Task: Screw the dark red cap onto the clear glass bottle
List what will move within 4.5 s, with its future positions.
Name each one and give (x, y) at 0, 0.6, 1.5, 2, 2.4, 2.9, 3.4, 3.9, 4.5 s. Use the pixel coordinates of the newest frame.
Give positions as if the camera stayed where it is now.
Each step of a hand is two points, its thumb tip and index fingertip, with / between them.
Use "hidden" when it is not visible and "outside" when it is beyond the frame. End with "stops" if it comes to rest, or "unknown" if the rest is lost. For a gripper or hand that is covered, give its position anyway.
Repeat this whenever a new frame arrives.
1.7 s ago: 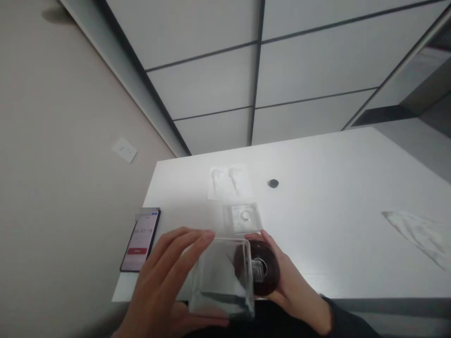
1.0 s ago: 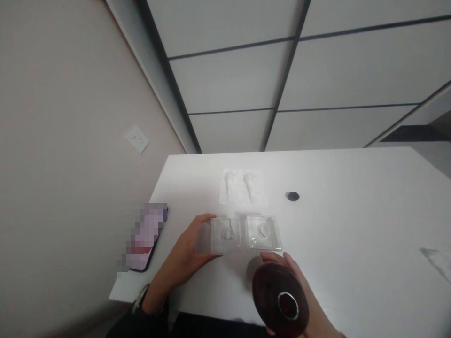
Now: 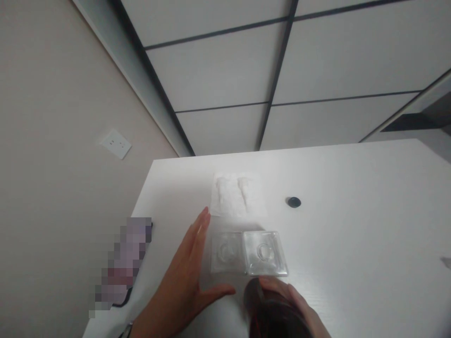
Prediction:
clear square glass bottle: (264, 253) (264, 253) outside outside outside outside outside outside outside
dark red round bottle: (275, 315) outside (307, 328) (275, 326) (275, 329) (276, 336) outside outside outside
left hand: (225, 279)/(211, 215) (262, 274)/(263, 219) outside/(214, 314) outside/(200, 337) outside unknown
right hand: (267, 329)/(255, 289) outside/(281, 292) outside/(297, 286) outside/(277, 270) outside/(274, 278) outside/(282, 281) outside/(279, 280) outside/(286, 278) outside/(286, 279)

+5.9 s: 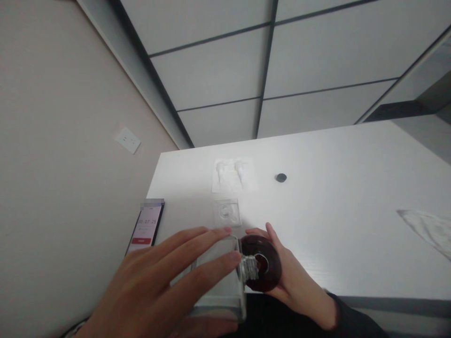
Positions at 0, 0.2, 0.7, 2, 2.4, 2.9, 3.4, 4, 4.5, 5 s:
clear square glass bottle: (214, 276) (214, 277) (215, 277) (216, 277) (216, 277) (218, 276) (218, 276) (219, 276) (224, 275) (230, 274)
left hand: (219, 308)/(234, 254) (220, 312)/(235, 255) (217, 304)/(237, 253) (219, 306)/(241, 256) (226, 303)/(247, 254) (233, 300)/(251, 253) (234, 309)/(249, 258) (233, 308)/(247, 262) (237, 305)/(248, 265) (244, 298)/(257, 260)

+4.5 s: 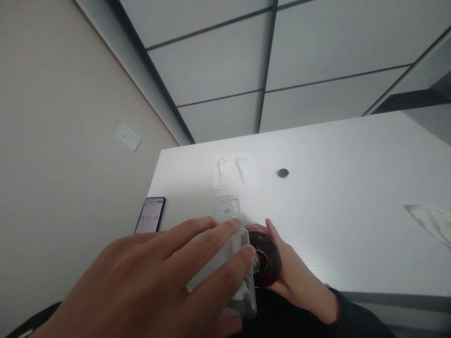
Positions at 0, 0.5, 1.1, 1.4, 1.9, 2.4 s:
clear square glass bottle: (220, 271) (227, 270) (229, 270) (232, 271) (232, 268) (236, 271)
left hand: (232, 301)/(246, 261) (240, 294)/(255, 256) (233, 277)/(257, 271) (241, 286)/(257, 274) (254, 300)/(262, 273) (236, 287)/(264, 279)

